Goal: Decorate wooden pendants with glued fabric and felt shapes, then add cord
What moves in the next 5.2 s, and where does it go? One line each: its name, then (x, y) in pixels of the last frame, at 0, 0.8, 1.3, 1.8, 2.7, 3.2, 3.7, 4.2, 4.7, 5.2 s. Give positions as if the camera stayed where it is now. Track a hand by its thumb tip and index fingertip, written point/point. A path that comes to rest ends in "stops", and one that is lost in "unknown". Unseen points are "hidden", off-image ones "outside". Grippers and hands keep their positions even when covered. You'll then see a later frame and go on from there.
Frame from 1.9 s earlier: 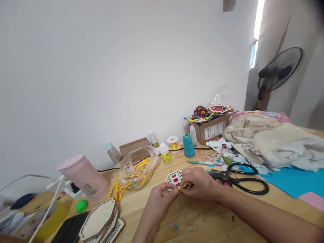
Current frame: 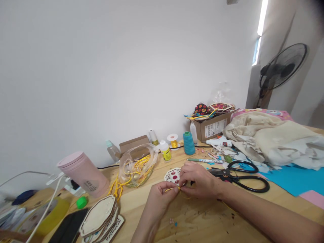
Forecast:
yellow cord: (179, 188) (180, 189) (180, 188) (179, 188) (180, 189) (179, 189) (180, 191) (180, 190) (180, 195) (180, 199)
left hand: (181, 188)/(179, 188) (181, 189)/(179, 191) (182, 189)/(179, 190) (181, 186)/(180, 189) (182, 188)/(181, 192) (174, 180)/(176, 186) (175, 193)/(178, 196) (178, 185)/(181, 191) (177, 190)/(180, 195) (175, 198)/(177, 199)
right hand: (182, 186)/(181, 188) (181, 185)/(183, 187) (181, 183)/(184, 186) (181, 183)/(184, 186) (182, 182)/(187, 185) (181, 184)/(184, 187) (181, 185)/(184, 188) (180, 185)/(183, 187) (184, 188)/(182, 190) (183, 198)/(179, 196)

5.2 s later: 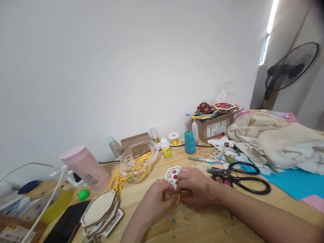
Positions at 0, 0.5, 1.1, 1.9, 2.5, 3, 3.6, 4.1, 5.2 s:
yellow cord: (179, 196) (177, 192) (178, 191) (177, 188) (176, 186) (176, 183) (177, 182) (179, 190) (181, 198)
left hand: (174, 196)/(176, 196) (174, 190)/(180, 193) (174, 191)/(179, 195) (174, 187)/(178, 191) (174, 185)/(177, 190) (173, 183)/(175, 186) (174, 183)/(175, 188) (175, 185)/(176, 189) (172, 193)/(175, 194)
right hand: (182, 196)/(179, 194) (182, 188)/(180, 191) (183, 188)/(181, 191) (180, 185)/(178, 188) (177, 186)/(177, 186) (178, 180)/(178, 181) (178, 178)/(181, 179) (258, 228)/(220, 195) (294, 140)/(284, 148)

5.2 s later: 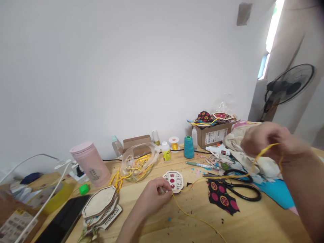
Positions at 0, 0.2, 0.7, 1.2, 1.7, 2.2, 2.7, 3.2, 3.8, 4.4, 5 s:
yellow cord: (178, 194) (177, 196) (175, 203) (178, 204) (176, 196) (175, 196) (175, 196) (175, 195) (174, 199) (177, 197) (177, 196)
left hand: (170, 193)/(173, 194) (168, 197)/(172, 198) (168, 202)/(167, 212) (182, 195)/(176, 210) (181, 196)/(181, 204) (181, 193)/(178, 206) (180, 194)/(179, 204) (180, 194)/(179, 205) (177, 188)/(183, 203) (178, 200)/(181, 206) (179, 191)/(176, 206)
right hand: (271, 148)/(265, 155) (201, 168)/(198, 164) (181, 207)/(183, 210) (185, 204)/(183, 207) (180, 197)/(183, 202) (180, 193)/(179, 197) (179, 191)/(178, 196) (179, 192)/(179, 197) (179, 197)/(177, 205) (185, 198)/(179, 198) (184, 198)/(179, 199)

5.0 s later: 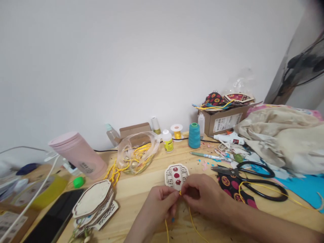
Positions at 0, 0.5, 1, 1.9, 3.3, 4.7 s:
yellow cord: (180, 194) (179, 193) (181, 192) (179, 194) (179, 196) (181, 202)
left hand: (183, 190)/(180, 205) (180, 185)/(178, 205) (183, 190)/(181, 199) (183, 192)/(179, 194) (181, 195)/(178, 198) (184, 202)/(182, 201)

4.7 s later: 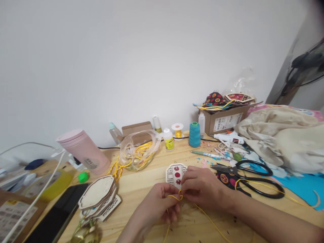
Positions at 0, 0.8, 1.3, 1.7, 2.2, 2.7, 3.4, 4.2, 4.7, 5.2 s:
left hand: (183, 197)/(181, 196) (186, 195)/(184, 199) (182, 189)/(178, 192) (183, 192)/(179, 190) (182, 191)/(180, 194) (185, 191)/(177, 199) (180, 185)/(173, 198) (180, 183)/(173, 197) (182, 188)/(168, 200) (182, 189)/(167, 199)
right hand: (185, 192)/(183, 196) (181, 194)/(184, 196) (190, 235)/(187, 239) (187, 216)/(183, 219) (189, 189)/(188, 193) (193, 188)/(191, 191) (191, 195)/(187, 198) (184, 189)/(178, 193) (186, 191)/(183, 196) (188, 198)/(185, 205)

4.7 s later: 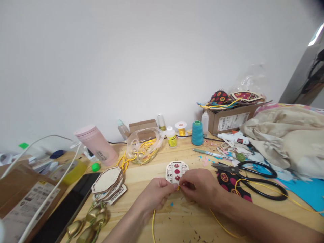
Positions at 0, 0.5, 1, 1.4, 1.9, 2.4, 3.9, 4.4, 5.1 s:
wooden pendant with red-patterned cutouts: (177, 171) (177, 172) (177, 172) (176, 171) (176, 172) (176, 172) (176, 173) (176, 168) (176, 164)
yellow cord: (178, 188) (178, 189) (179, 190) (179, 192) (178, 189) (177, 189) (182, 187) (187, 182) (181, 173)
left hand: (181, 182)/(168, 191) (180, 182)/(166, 190) (180, 189)/(175, 191) (182, 191)/(175, 195) (181, 189)/(178, 194) (181, 190)/(177, 194) (184, 186)/(177, 196) (186, 176)/(184, 180) (182, 175)/(182, 176)
right hand: (185, 185)/(182, 189) (186, 192)/(184, 198) (188, 193)/(185, 197) (188, 192)/(184, 195) (189, 192)/(184, 196) (189, 191)/(184, 194) (189, 186)/(185, 190) (183, 176)/(185, 187) (188, 177)/(184, 178)

